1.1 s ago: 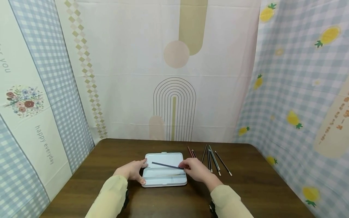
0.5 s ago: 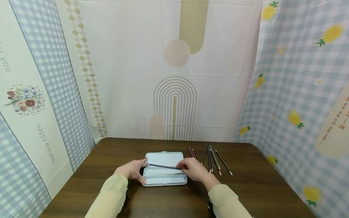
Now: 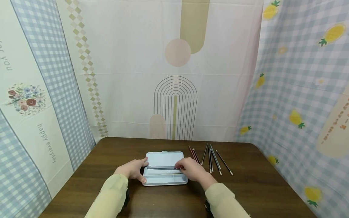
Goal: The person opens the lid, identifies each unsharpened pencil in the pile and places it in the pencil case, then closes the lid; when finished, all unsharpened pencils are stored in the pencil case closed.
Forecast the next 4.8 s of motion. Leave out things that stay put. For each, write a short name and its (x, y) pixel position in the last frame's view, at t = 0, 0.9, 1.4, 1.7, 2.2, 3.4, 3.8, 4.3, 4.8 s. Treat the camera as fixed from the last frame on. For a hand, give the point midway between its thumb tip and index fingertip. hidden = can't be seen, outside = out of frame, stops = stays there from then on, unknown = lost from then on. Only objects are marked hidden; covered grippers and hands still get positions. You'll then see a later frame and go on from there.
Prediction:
right hand: (179, 169) (178, 170) (176, 171) (176, 171) (176, 169) (177, 168) (178, 168) (184, 167) (194, 164)

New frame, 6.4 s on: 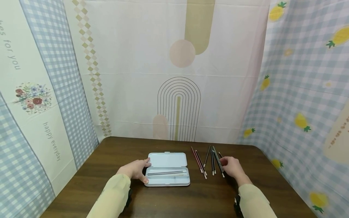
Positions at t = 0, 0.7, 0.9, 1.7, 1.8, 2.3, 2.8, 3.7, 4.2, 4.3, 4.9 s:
green pencil: (219, 159) (218, 159) (218, 159) (218, 157) (218, 157) (216, 156) (214, 156) (203, 156) (191, 159) (189, 159) (176, 166)
right hand: (222, 165) (223, 166) (223, 166) (224, 165) (224, 165) (223, 165) (223, 165) (213, 164) (205, 165) (203, 165) (193, 169)

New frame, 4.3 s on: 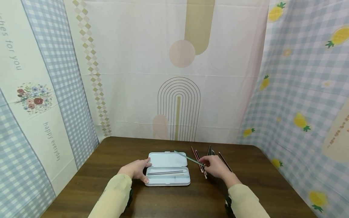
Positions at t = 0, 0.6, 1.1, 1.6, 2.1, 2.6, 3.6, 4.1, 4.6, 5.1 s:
green pencil: (189, 159) (177, 166) (168, 169) stops
right hand: (203, 165) (193, 169) (185, 170) (181, 170) (183, 169) (183, 169) (186, 168) (199, 163) (210, 165) (212, 167)

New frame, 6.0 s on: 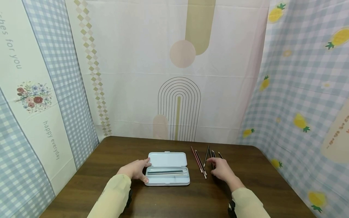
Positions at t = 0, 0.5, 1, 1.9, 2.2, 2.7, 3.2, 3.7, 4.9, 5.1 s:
black pencil with white end: (211, 159) (209, 161) (209, 162) (211, 161) (211, 161) (212, 161) (208, 160) (202, 161) (184, 162) (180, 165)
right hand: (211, 167) (209, 168) (210, 169) (214, 170) (214, 169) (216, 167) (214, 168) (211, 170) (196, 171) (194, 173)

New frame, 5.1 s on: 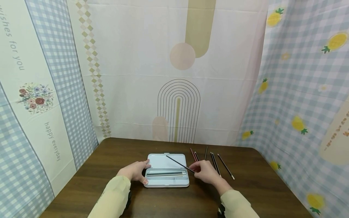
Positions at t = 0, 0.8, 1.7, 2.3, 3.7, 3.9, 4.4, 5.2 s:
black pencil with white end: (181, 165) (168, 171) (165, 172) (166, 174) stops
right hand: (194, 172) (185, 172) (181, 172) (182, 172) (183, 171) (184, 172) (186, 169) (200, 161)

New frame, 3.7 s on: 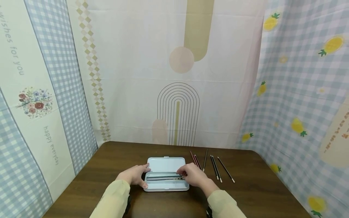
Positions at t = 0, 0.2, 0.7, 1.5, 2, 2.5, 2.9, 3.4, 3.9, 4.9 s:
right hand: (182, 175) (183, 176) (185, 173) (200, 165) (206, 162) (206, 162) (205, 162) (204, 162) (204, 162) (207, 166)

